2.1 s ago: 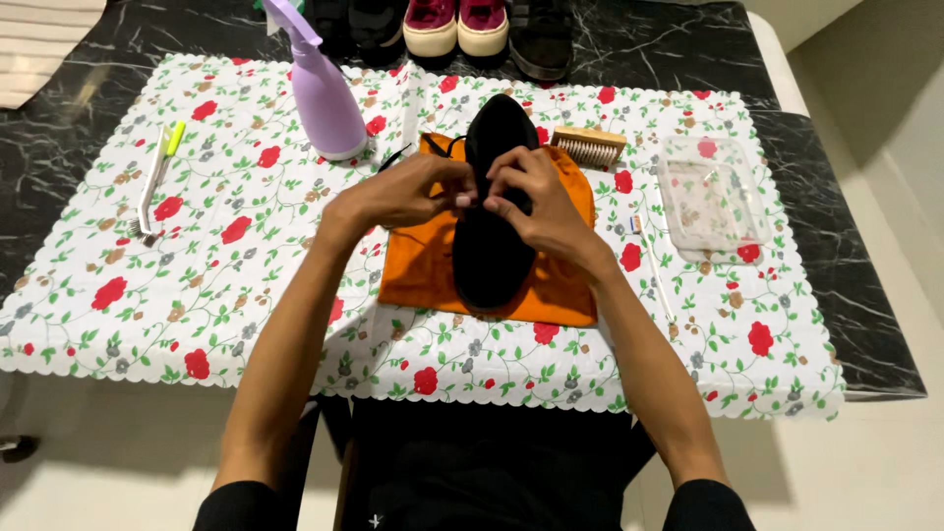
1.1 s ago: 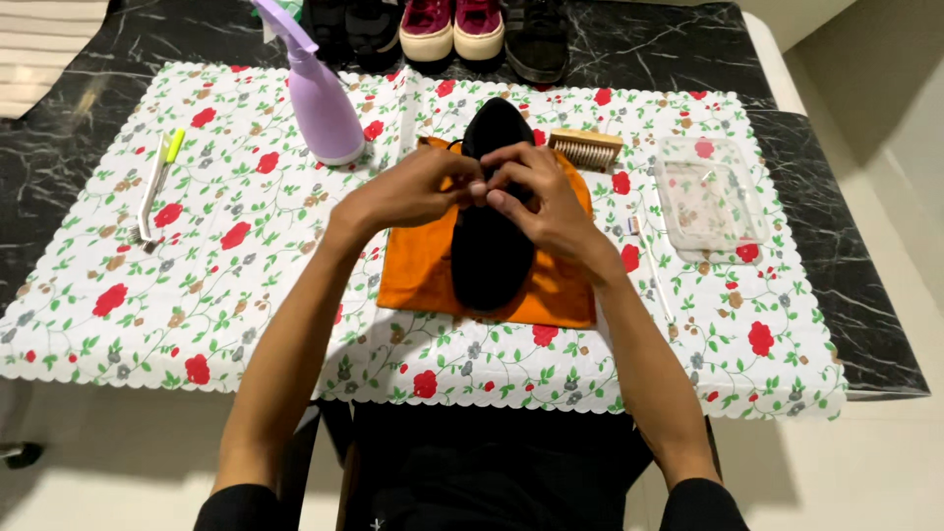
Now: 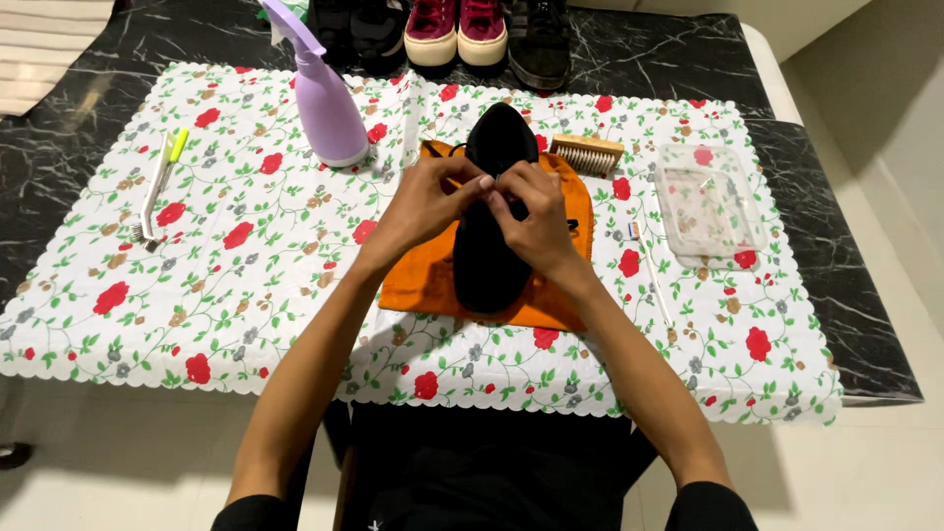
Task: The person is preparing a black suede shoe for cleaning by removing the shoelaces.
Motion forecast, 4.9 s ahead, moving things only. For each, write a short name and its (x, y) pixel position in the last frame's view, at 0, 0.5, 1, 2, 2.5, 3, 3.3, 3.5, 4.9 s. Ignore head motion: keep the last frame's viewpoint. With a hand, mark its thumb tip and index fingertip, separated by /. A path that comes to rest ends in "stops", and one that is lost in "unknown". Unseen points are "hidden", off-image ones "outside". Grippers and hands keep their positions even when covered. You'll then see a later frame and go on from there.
black shoelace: (479, 189) (458, 200) (462, 196) (470, 189) (470, 192) (463, 197) (460, 196) (463, 196) (471, 193)
left hand: (492, 181)/(490, 186) (457, 197)/(458, 196) (467, 193)/(462, 196) (475, 193)/(470, 198) (464, 188)/(464, 198) (463, 196)/(456, 204) (456, 191)/(452, 201) (460, 192)/(458, 200) (467, 190)/(465, 194)
right hand: (485, 189)/(498, 203) (475, 174)/(485, 177) (484, 180)/(490, 180) (486, 190)/(491, 185) (482, 193)/(489, 192) (481, 190)/(491, 192) (485, 190)/(489, 194) (485, 190)/(489, 194) (482, 194)/(482, 185)

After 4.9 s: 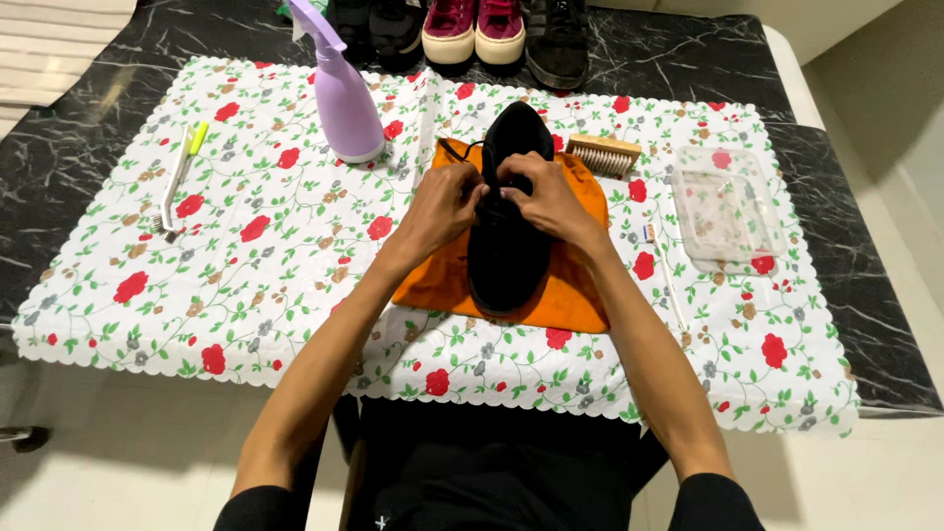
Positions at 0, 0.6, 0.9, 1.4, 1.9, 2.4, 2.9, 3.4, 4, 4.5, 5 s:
black shoelace: (487, 192) (488, 192) (498, 182) (554, 158) (530, 169) (503, 178) (501, 175) (506, 169) (507, 176) (510, 172) (517, 159)
left hand: (483, 188)/(481, 192) (486, 188)/(482, 195) (504, 176)/(480, 181) (499, 186)/(481, 177) (490, 184)/(494, 172) (495, 164)/(491, 171) (474, 175)/(485, 178) (486, 166)/(501, 180) (506, 176)/(498, 170) (502, 171)/(494, 170) (509, 163)/(507, 156)
right hand: (498, 192)/(498, 184) (497, 191)/(500, 190) (498, 195)/(505, 191) (621, 136)/(623, 128) (544, 127)/(546, 139) (502, 197)/(513, 186) (509, 182)/(504, 176) (508, 168)/(512, 168) (514, 188)/(525, 183) (518, 179)/(522, 171) (525, 149)/(523, 151)

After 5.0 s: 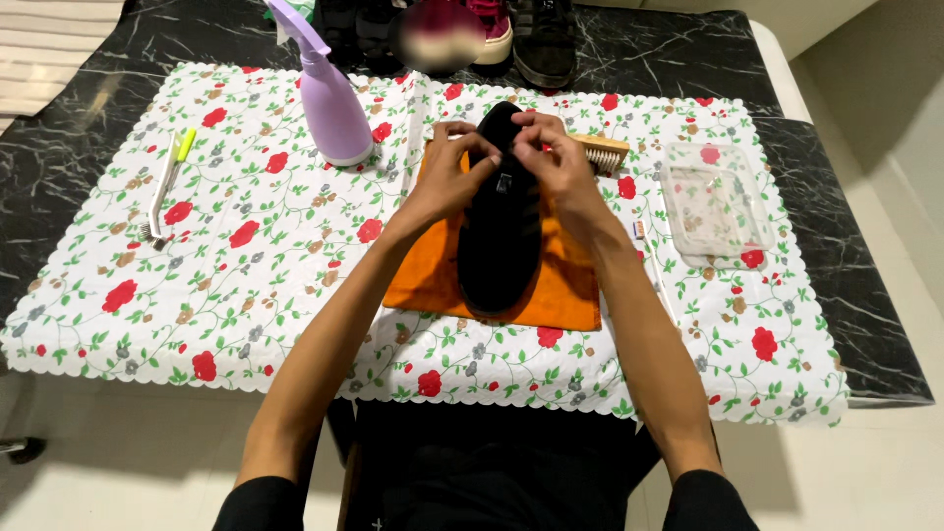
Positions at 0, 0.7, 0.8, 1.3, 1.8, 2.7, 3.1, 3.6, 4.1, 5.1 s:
black shoelace: (504, 159) (534, 111) (511, 133) (446, 146) (477, 170) (462, 168) (527, 181) (501, 199) (509, 188) (514, 187)
left hand: (497, 163)/(495, 156) (509, 139)/(502, 162) (489, 112)/(497, 136) (382, 81)/(386, 86) (488, 164)/(491, 158) (445, 145)/(444, 158) (528, 178)/(526, 183) (493, 208)/(487, 226) (512, 193)/(504, 187) (511, 184)/(515, 188)
right hand: (510, 150)/(509, 151) (568, 127)/(548, 77) (534, 146)/(524, 122) (513, 171)/(524, 177) (521, 160)/(525, 167) (564, 157)/(571, 166) (529, 174)/(535, 184) (559, 182)/(552, 168) (536, 178)/(547, 171) (532, 184)/(534, 177)

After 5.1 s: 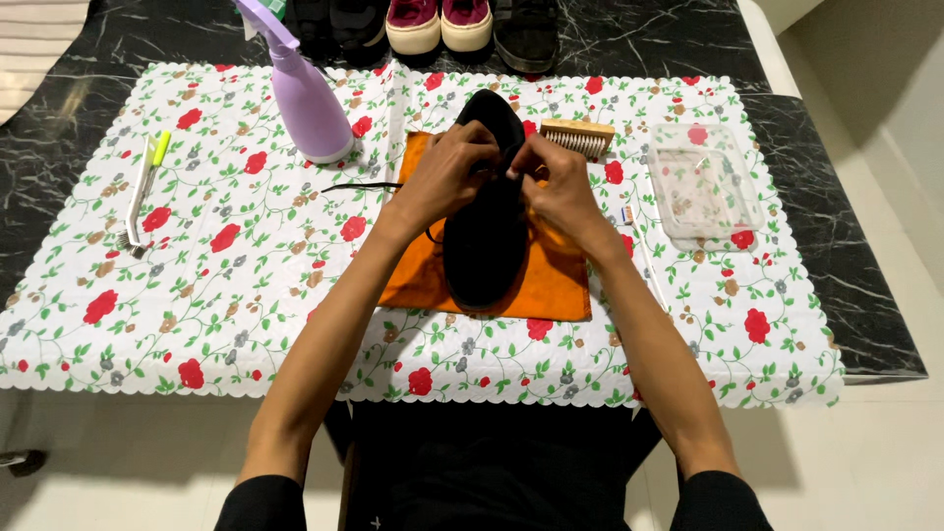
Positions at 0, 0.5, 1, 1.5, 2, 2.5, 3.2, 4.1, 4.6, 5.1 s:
black shoelace: (494, 177) (446, 195) (469, 173) (441, 143) (443, 176) (433, 174) (445, 153) (425, 150) (434, 180) (437, 180)
left hand: (492, 174)/(495, 177) (481, 159)/(471, 158) (483, 149)/(501, 132) (389, 76)/(394, 79) (483, 152)/(481, 152) (431, 131)/(428, 126) (451, 137)/(440, 131) (372, 74)/(342, 49) (436, 161)/(438, 165) (445, 170)/(448, 171)
right hand: (511, 172)/(513, 165) (529, 169)/(511, 153) (527, 169)/(511, 153) (526, 169)/(513, 159) (525, 171)/(515, 153) (520, 170)/(508, 151) (461, 180)/(479, 181) (491, 192)/(499, 207) (485, 156)/(494, 158) (472, 162)/(476, 163)

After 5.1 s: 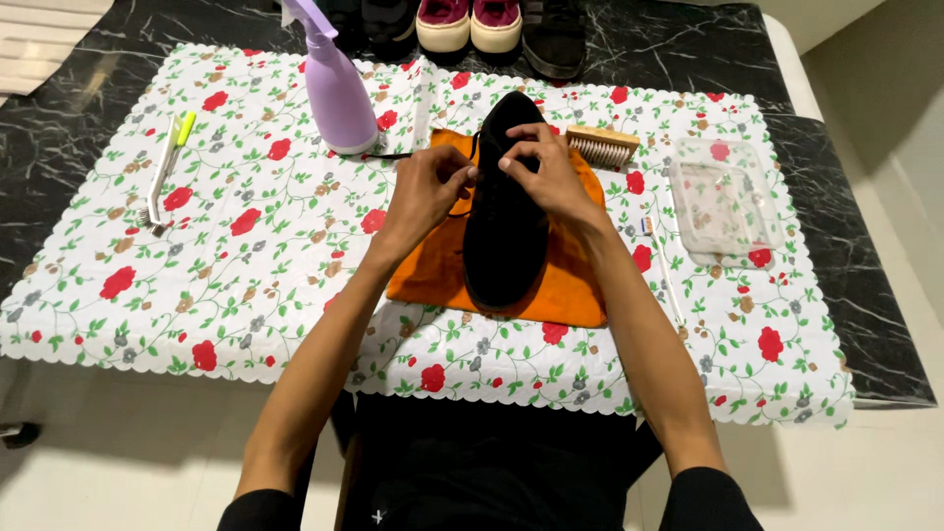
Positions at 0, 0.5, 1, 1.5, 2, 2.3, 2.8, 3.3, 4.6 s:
black shoelace: (466, 180) (475, 178) (483, 172) (489, 167) (494, 161) (499, 156) (553, 139) (499, 158) (510, 164)
left hand: (475, 170)/(477, 172) (482, 168)/(487, 170) (488, 169)/(488, 168) (493, 171)/(493, 169) (491, 171)/(491, 167) (501, 157)/(492, 153) (480, 156)/(489, 156) (479, 149)/(497, 142) (501, 162)/(493, 163)
right hand: (500, 164)/(503, 165) (500, 167)/(503, 168) (501, 167)/(504, 168) (503, 165)/(506, 164) (505, 175)/(505, 163) (504, 175)/(508, 177) (661, 94)/(654, 103) (502, 178)/(510, 171) (519, 163)/(534, 167)

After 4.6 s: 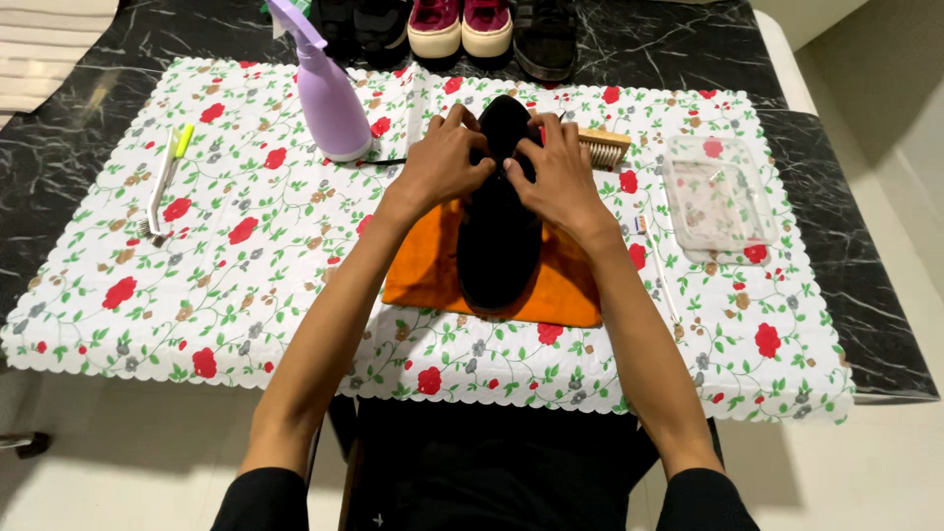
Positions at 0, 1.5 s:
black shoelace: (499, 165) (504, 131)
left hand: (491, 164)/(483, 165) (503, 100)/(489, 118)
right hand: (507, 164)/(523, 167) (533, 136)/(527, 120)

